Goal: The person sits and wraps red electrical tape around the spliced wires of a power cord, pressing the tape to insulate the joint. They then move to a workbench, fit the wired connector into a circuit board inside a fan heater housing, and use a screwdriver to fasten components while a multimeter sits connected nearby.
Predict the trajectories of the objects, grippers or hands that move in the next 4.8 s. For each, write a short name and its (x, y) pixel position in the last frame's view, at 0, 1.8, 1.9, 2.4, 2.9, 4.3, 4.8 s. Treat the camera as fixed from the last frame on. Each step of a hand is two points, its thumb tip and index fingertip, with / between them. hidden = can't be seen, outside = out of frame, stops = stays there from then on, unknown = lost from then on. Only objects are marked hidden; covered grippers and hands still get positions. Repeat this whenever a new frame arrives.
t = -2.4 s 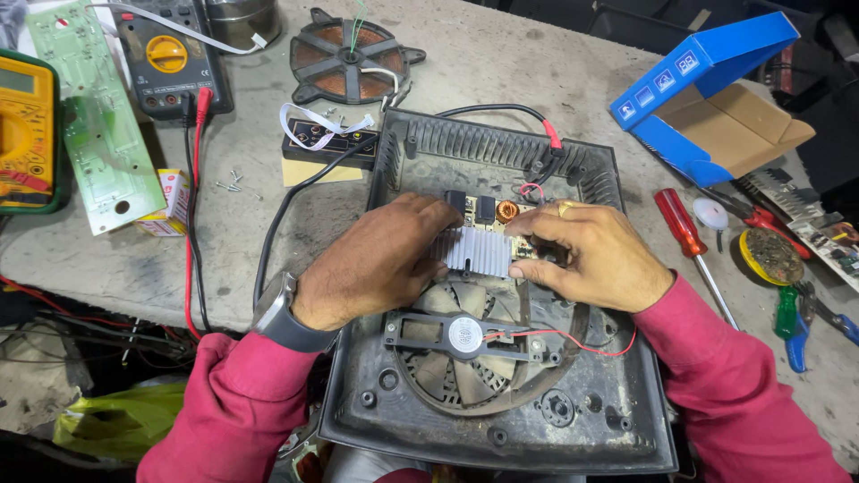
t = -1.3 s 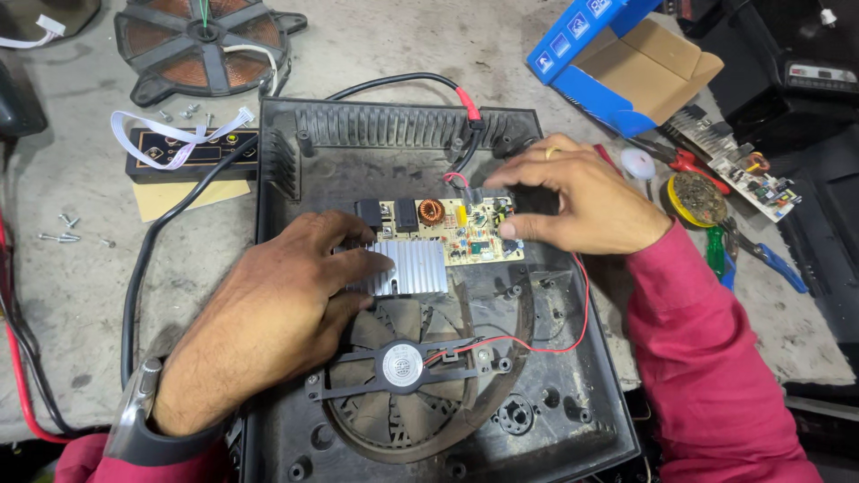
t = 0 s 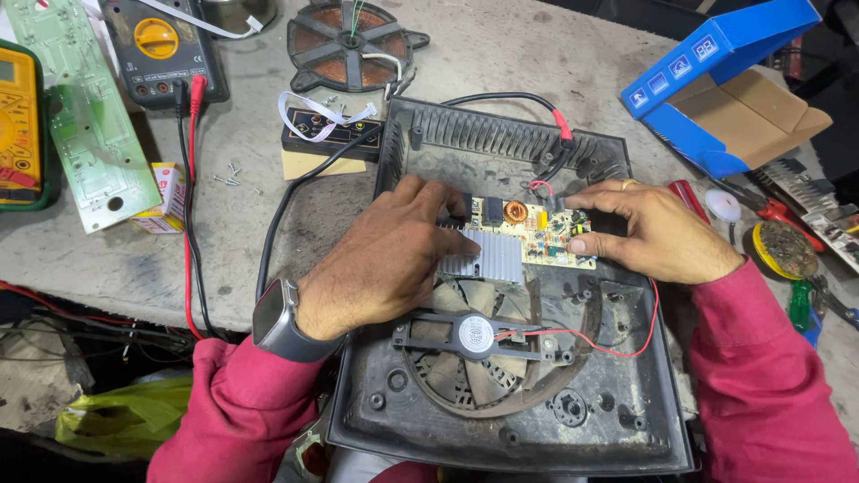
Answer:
red-handled screwdriver: (691, 204) (691, 204) (691, 204) (691, 204) (716, 254) outside (695, 148)
small metal screw: hidden hidden hidden hidden hidden (527, 303) (500, 261)
left hand: (426, 268)/(475, 250) (223, 132)/(224, 116) (251, 97)/(262, 87) (307, 97)/(302, 96) (284, 49)/(280, 35) (501, 316)/(542, 286) (465, 256)/(492, 184)
right hand: (574, 250)/(566, 205) (838, 339)/(812, 331) (804, 343)/(783, 341) (804, 336)/(801, 344) (733, 293)/(744, 295) (651, 318)/(685, 307) (573, 211)/(591, 191)

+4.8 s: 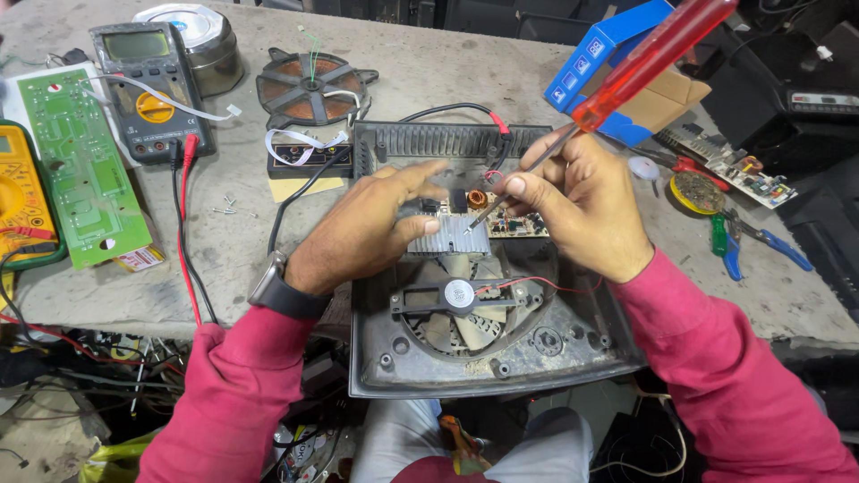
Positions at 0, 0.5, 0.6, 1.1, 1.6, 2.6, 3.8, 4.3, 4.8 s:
red-handled screwdriver: (591, 115) (516, 134) (514, 135) (510, 138) (508, 140) (494, 143) (483, 159) (491, 148) (490, 158)
small metal screw: (467, 232) (451, 247) (450, 247) (450, 247) (450, 247) (456, 244) (461, 245) (452, 239) (446, 236)
left hand: (439, 235)/(449, 172) (428, 252)/(443, 195) (428, 251)/(443, 196) (428, 253)/(443, 201) (444, 236)/(443, 210) (437, 261)/(453, 234) (440, 263)/(449, 239) (438, 263)/(454, 234) (439, 265)/(457, 237)
right hand: (514, 180)/(525, 162) (472, 193)/(482, 183) (471, 193)/(481, 184) (465, 203)/(479, 191) (473, 190)/(476, 181) (521, 104)/(509, 40) (491, 123)/(510, 83) (484, 106)/(493, 66) (494, 119)/(489, 40)

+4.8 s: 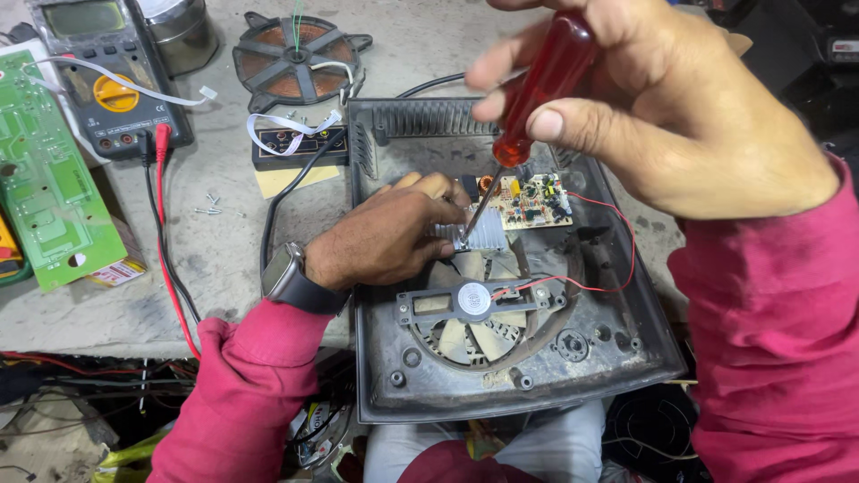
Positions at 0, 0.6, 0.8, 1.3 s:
right hand: (519, 102)/outside (510, 95)/outside (537, 108)/(518, 1) (520, 124)/(550, 2)

